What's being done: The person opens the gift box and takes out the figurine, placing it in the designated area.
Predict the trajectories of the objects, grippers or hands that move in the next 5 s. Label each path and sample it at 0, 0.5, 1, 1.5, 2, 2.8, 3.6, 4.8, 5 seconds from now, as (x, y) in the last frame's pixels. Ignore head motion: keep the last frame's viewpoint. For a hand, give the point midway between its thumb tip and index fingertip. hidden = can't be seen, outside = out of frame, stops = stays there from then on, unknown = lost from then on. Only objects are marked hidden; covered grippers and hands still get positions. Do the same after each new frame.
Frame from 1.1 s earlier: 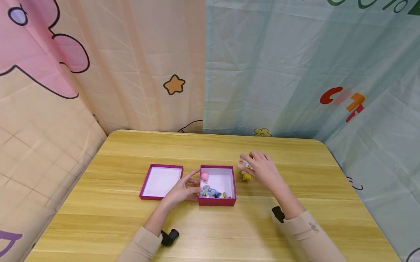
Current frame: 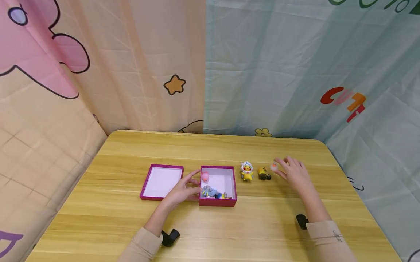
small round cream and pink figurine: (274, 167) (278, 174) (281, 176) stops
right hand: (274, 166) (277, 173) (280, 175) (282, 176) (282, 176) (274, 168) (230, 172) (209, 193) (209, 194)

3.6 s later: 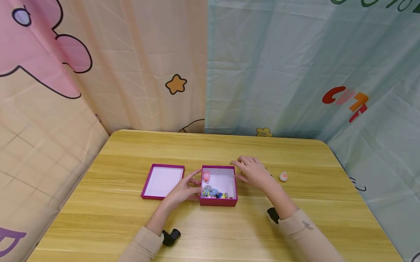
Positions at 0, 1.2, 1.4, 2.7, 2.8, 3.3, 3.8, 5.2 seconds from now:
small light blue figurine: (215, 192) (214, 191) (214, 191) (220, 176) (224, 174) (246, 163) (268, 160) (296, 175)
right hand: (231, 171) (210, 193) (210, 194) (218, 177) (221, 175) (245, 165) (268, 162) (296, 175)

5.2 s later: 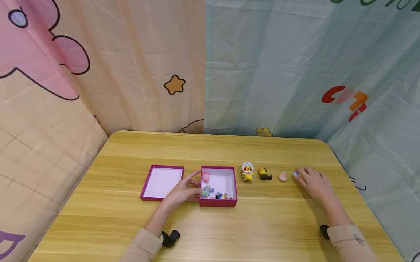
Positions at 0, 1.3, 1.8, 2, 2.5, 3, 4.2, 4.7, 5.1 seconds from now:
right hand: (296, 175) (295, 180) (295, 177) (294, 172) (272, 162) (238, 171) (216, 194) (218, 197) (218, 198)

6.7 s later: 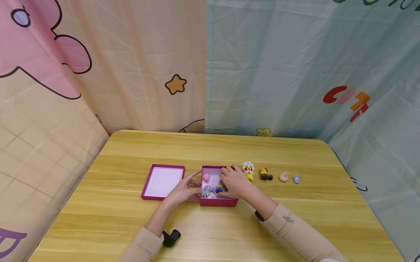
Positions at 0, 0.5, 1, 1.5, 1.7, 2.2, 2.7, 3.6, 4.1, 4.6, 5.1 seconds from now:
figurine in yellow and blue outfit: (220, 188) (220, 187) (218, 185) (222, 179) (228, 177) (242, 180) (251, 191) (250, 198) stops
right hand: (218, 188) (219, 188) (215, 186) (220, 178) (225, 178) (239, 180) (248, 190) (248, 197) stops

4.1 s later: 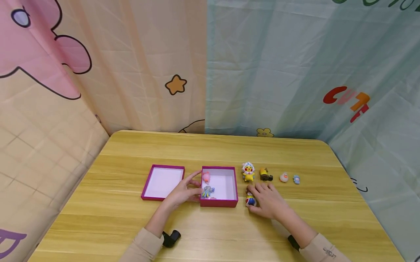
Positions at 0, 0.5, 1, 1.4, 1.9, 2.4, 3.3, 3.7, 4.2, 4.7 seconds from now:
right hand: (247, 198) (247, 197) (247, 197) (241, 185) (219, 185) (208, 191) (207, 193) (208, 192) (209, 191) (213, 190)

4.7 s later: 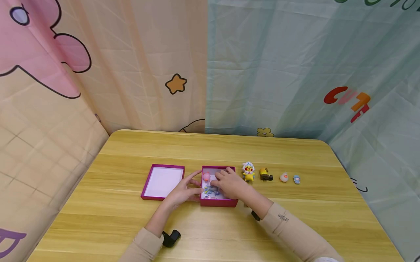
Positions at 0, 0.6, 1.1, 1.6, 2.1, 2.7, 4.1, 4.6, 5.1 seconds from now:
gray and blue animal figurine: (211, 190) (211, 190) (214, 187) (223, 180) (242, 180) (260, 185) (267, 196) stops
right hand: (213, 190) (213, 191) (216, 188) (226, 184) (244, 184) (262, 189) (269, 200) stops

